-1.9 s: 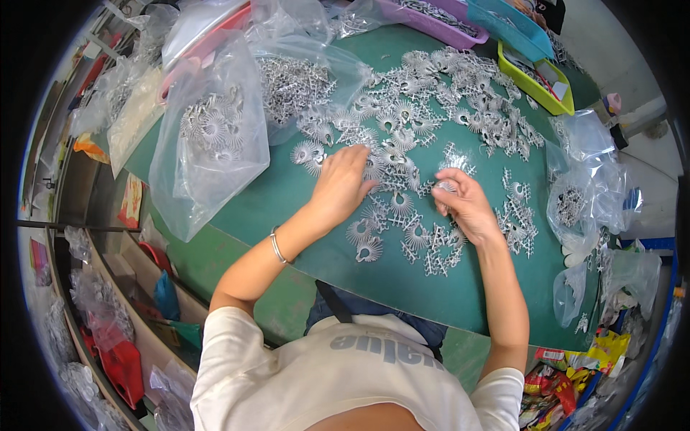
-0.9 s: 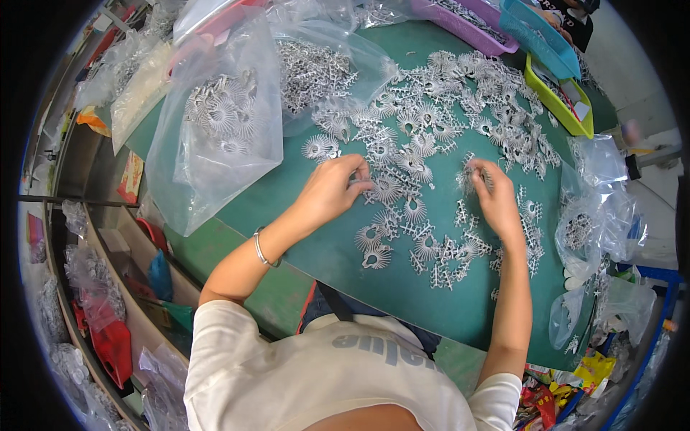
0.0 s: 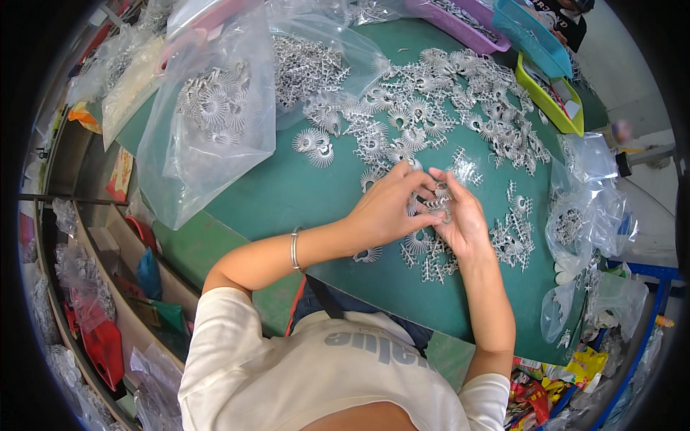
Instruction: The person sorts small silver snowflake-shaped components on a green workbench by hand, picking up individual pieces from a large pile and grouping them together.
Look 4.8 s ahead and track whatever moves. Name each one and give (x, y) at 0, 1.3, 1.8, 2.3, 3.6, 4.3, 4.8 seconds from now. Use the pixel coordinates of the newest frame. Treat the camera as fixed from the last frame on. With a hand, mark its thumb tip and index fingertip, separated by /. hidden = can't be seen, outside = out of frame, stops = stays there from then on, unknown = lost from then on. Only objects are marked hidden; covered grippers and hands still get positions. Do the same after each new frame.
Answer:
bunch of silver fan-shaped pieces: (439, 201) (461, 198) (441, 204) hidden (447, 155) (449, 136) (427, 138)
bunch of silver fan-shaped pieces: (416, 205) (366, 192) (337, 197) hidden (320, 150) (312, 152) (321, 149)
left hand: (439, 215)/(436, 190) (385, 201)/(383, 185) (351, 180)/(351, 181) (366, 155)/(376, 140) (325, 157)/(316, 133) (313, 149)/(316, 142) (328, 165)/(314, 145)
right hand: (450, 170)/(430, 169) (449, 188)/(443, 176) (432, 198)/(442, 201) (420, 158)/(414, 136) (446, 145)/(447, 131) (451, 127)/(449, 121) (419, 148)/(424, 131)

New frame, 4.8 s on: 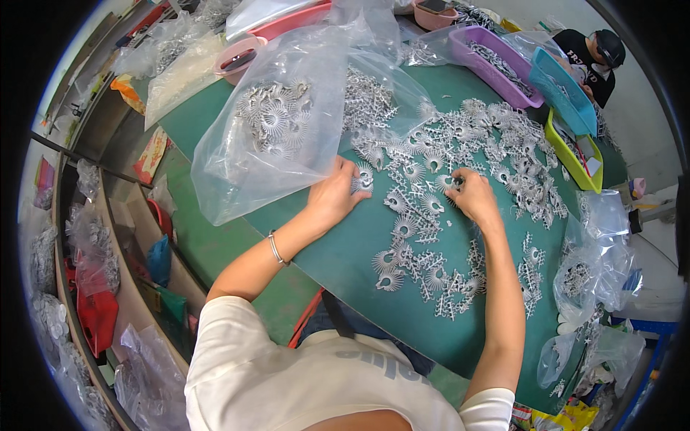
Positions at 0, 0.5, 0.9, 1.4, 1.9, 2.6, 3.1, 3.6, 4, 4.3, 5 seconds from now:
bunch of silver fan-shaped pieces: (457, 184) (477, 201) (480, 243) (462, 257) (438, 248) (357, 230) (277, 97) hidden hidden hidden hidden
bunch of silver fan-shaped pieces: (361, 179) (359, 178) (350, 183) (408, 254) hidden hidden hidden hidden hidden hidden hidden
bunch of silver fan-shaped pieces: hidden hidden hidden hidden hidden hidden hidden hidden (392, 278) (390, 269) (404, 253)
bunch of silver fan-shaped pieces: hidden hidden hidden hidden hidden hidden hidden hidden (438, 271) (461, 283) (500, 292)
left hand: (365, 195)/(355, 175) (362, 192)/(355, 165) (357, 176)/(359, 174) (410, 220)/(425, 234) (419, 225)/(446, 229) (325, 193)/(348, 170) (275, 74)/(280, 67) (277, 82)/(281, 59) (388, 294)/(401, 254) (389, 281)/(399, 245) (404, 252)/(408, 237)
right hand: (449, 192)/(456, 177) (475, 191)/(478, 172) (498, 212)/(481, 210) (491, 231)/(476, 230) (433, 233)/(441, 226) (453, 274)/(474, 243) (449, 263)/(451, 248) (473, 271)/(471, 258) (441, 282)/(456, 260) (447, 278)/(459, 269) (487, 285)/(493, 284)

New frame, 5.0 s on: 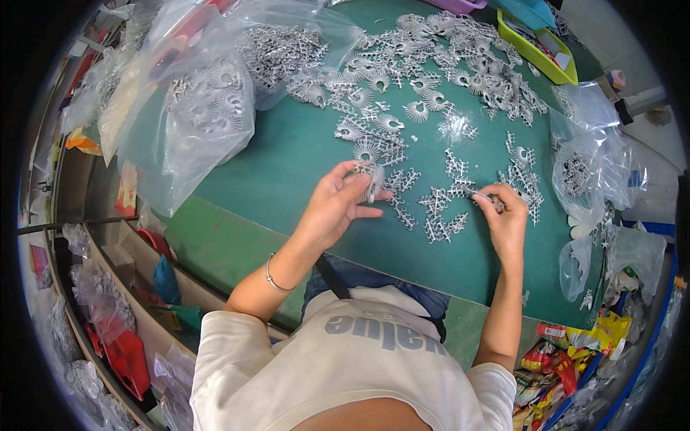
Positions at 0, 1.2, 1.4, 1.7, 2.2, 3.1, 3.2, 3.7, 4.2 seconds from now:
bunch of silver fan-shaped pieces: (372, 182) (404, 191) (389, 173) (401, 194) (395, 192) (397, 196) (394, 196) (406, 209) (475, 260)
bunch of silver fan-shaped pieces: (495, 201) (450, 216) (473, 215) (477, 205) (470, 223) (478, 218) (480, 213) (483, 246) (524, 294)
silver fan-shaped piece: hidden (414, 201) (428, 198) (434, 189) (433, 183) (440, 182) (437, 182) (453, 203) (504, 256)
left hand: (370, 180)/(372, 165) (407, 196)/(421, 170) (413, 177)/(417, 163) (426, 202)/(421, 195) (419, 191)/(414, 186) (427, 191)/(420, 191) (426, 197)/(419, 197) (437, 209)/(432, 207) (499, 261)/(496, 259)
right hand: (478, 197)/(485, 195) (433, 198)/(438, 199) (451, 192)/(455, 194) (450, 192)/(455, 190) (449, 202)/(456, 205) (451, 201)/(461, 200) (453, 200)/(462, 199) (468, 224)/(475, 224) (514, 274)/(521, 275)

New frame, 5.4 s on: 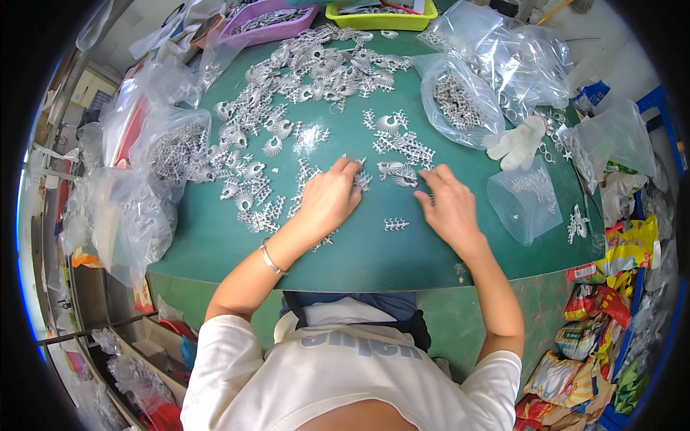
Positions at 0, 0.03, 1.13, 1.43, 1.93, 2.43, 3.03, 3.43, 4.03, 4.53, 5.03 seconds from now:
bunch of silver fan-shaped pieces: (359, 181) (358, 184) (342, 185) (356, 208) (352, 222) (344, 233) (351, 223) (336, 231) (314, 206) (271, 203) (234, 202)
bunch of silver fan-shaped pieces: hidden hidden (434, 194) (421, 212) (419, 222) (413, 226) (406, 228) (398, 250) (428, 213) (402, 123) (421, 124)
silver fan-shaped piece: (404, 176) (404, 176) (407, 166) (390, 188) (395, 204) (390, 204) (391, 210) (372, 214) hidden hidden hidden
left hand: (360, 192)/(358, 170) (356, 195)/(356, 173) (342, 152)/(355, 164) (375, 165)/(376, 186) (378, 186)/(374, 206) (362, 195)/(363, 226) (378, 224)/(383, 198) (354, 214)/(357, 216) (330, 196)/(329, 195) (308, 172)/(305, 180) (248, 188)/(253, 187)
right hand: (421, 195)/(425, 177) (416, 193)/(421, 176) (422, 163)/(416, 171) (403, 176)/(396, 177) (399, 180)/(397, 186) (392, 185)/(393, 188) (397, 185)/(399, 192) (381, 213)/(380, 223) (434, 190)/(426, 191) (401, 129)/(398, 113) (418, 116)/(420, 112)

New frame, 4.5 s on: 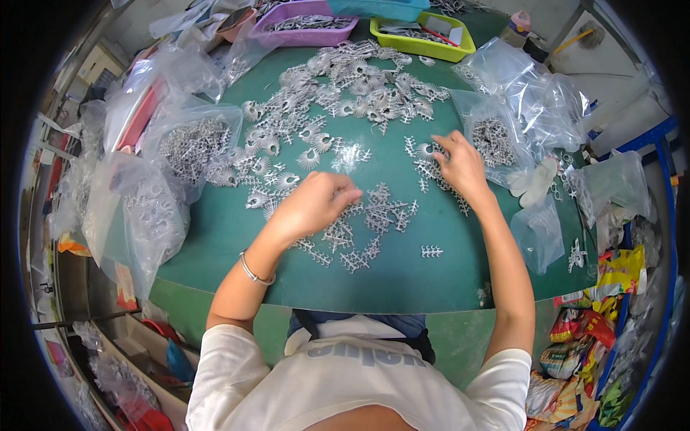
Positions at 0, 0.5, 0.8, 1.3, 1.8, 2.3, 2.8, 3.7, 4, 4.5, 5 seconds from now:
bunch of silver fan-shaped pieces: (309, 219) (265, 212) (260, 218) (253, 226) (246, 233) (230, 238) (258, 252) (251, 239) (261, 234) (255, 245) (294, 262)
bunch of silver fan-shaped pieces: (440, 154) (462, 159) (432, 204) (312, 181) (340, 165) (329, 205) (317, 237) (347, 221) (351, 218) (349, 142) (302, 244)
left hand: (356, 193)/(349, 200) (283, 199)/(289, 199) (283, 209)/(276, 186) (275, 237)/(270, 218) (257, 234)/(247, 228) (244, 226)/(244, 227) (275, 237)/(265, 227) (263, 229)/(257, 222) (264, 238)/(257, 224) (269, 243)/(264, 226) (285, 235)/(305, 221)
right hand: (438, 159)/(437, 143) (460, 151)/(461, 148) (435, 180)/(418, 176) (299, 192)/(295, 175) (332, 144)/(324, 147) (316, 188)/(305, 187) (291, 234)/(295, 231) (328, 213)/(333, 220) (350, 199)/(340, 197) (338, 131)/(337, 132) (291, 259)/(282, 253)

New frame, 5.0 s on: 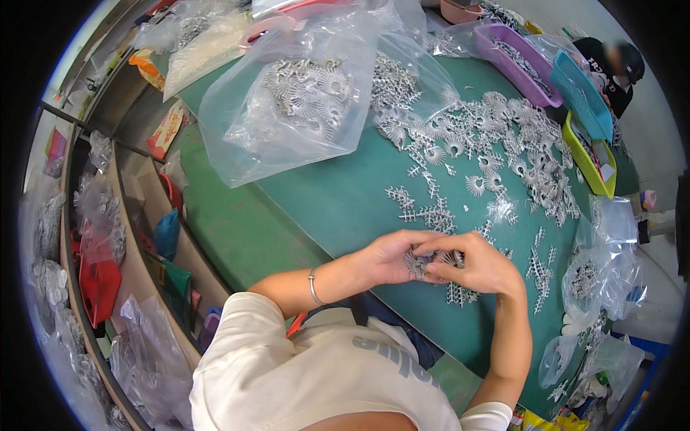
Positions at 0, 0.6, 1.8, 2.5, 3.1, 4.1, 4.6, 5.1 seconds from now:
bunch of silver fan-shaped pieces: (418, 262) (401, 236) hidden hidden hidden hidden hidden hidden
bunch of silver fan-shaped pieces: hidden hidden hidden (397, 149) (395, 163) (383, 156) (371, 149) (374, 148)
bunch of silver fan-shaped pieces: hidden hidden (477, 182) (466, 150) (463, 155) (442, 159) (451, 158) (495, 201)
left hand: (432, 235)/(452, 237) (393, 201)/(417, 206) (412, 171)/(420, 150) (390, 156)/(399, 138) (389, 151)/(392, 160) (390, 156)/(386, 153) (358, 157)/(371, 138) (367, 157)/(375, 141)
right hand: (432, 265)/(423, 251) (421, 234)/(447, 197) (475, 189)/(486, 172) (459, 143)/(471, 144) (455, 153)/(464, 157) (429, 163)/(449, 151) (436, 164)/(455, 154) (490, 204)/(501, 188)

